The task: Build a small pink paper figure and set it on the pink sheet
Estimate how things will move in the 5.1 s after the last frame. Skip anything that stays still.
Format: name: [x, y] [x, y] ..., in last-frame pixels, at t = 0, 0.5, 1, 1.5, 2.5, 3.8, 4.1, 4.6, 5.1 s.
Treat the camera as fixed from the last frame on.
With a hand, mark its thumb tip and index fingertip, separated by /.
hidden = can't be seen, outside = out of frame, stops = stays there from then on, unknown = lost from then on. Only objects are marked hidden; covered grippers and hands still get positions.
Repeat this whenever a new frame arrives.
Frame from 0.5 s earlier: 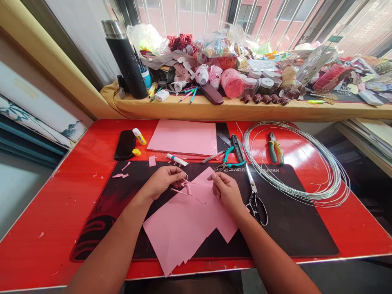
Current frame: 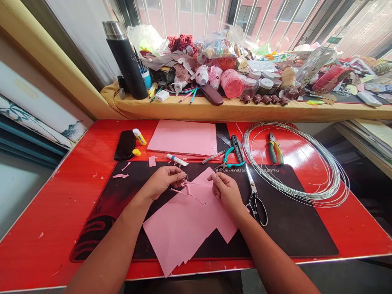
small pink paper and wire figure: [187, 187] [186, 186] [183, 153] [191, 134] [191, 137] stops
left hand: [188, 174]/[184, 178] [187, 172]/[183, 176] [184, 143]/[179, 145] [196, 127]/[190, 130] [193, 131]/[190, 129] [192, 130]/[189, 128] [192, 125]/[189, 127] [195, 154]/[190, 158] [184, 176]/[180, 186]
right hand: [212, 173]/[210, 182] [212, 173]/[210, 181] [212, 173]/[209, 182] [210, 173]/[207, 182] [208, 176]/[205, 184] [206, 178]/[202, 186] stops

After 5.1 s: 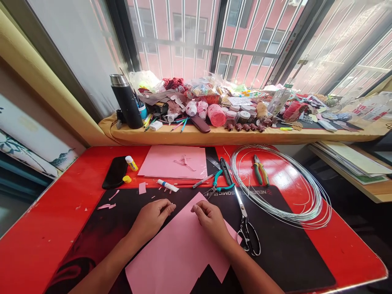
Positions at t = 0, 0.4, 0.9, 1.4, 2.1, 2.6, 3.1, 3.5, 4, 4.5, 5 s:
left hand: [174, 204]/[170, 215] [175, 205]/[171, 215] [175, 205]/[171, 215] [175, 205]/[171, 215] [175, 205]/[171, 214] [175, 204]/[170, 214] [174, 204]/[171, 214] [157, 199]/[158, 202] [125, 170]/[118, 168] [130, 167]/[120, 163] [132, 165]/[117, 162]

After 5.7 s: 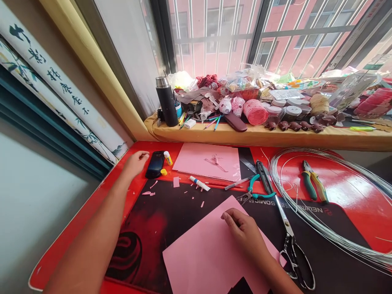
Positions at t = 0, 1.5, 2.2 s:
left hand: [150, 154]/[150, 154] [207, 209]/[205, 218] [214, 244]/[216, 212]

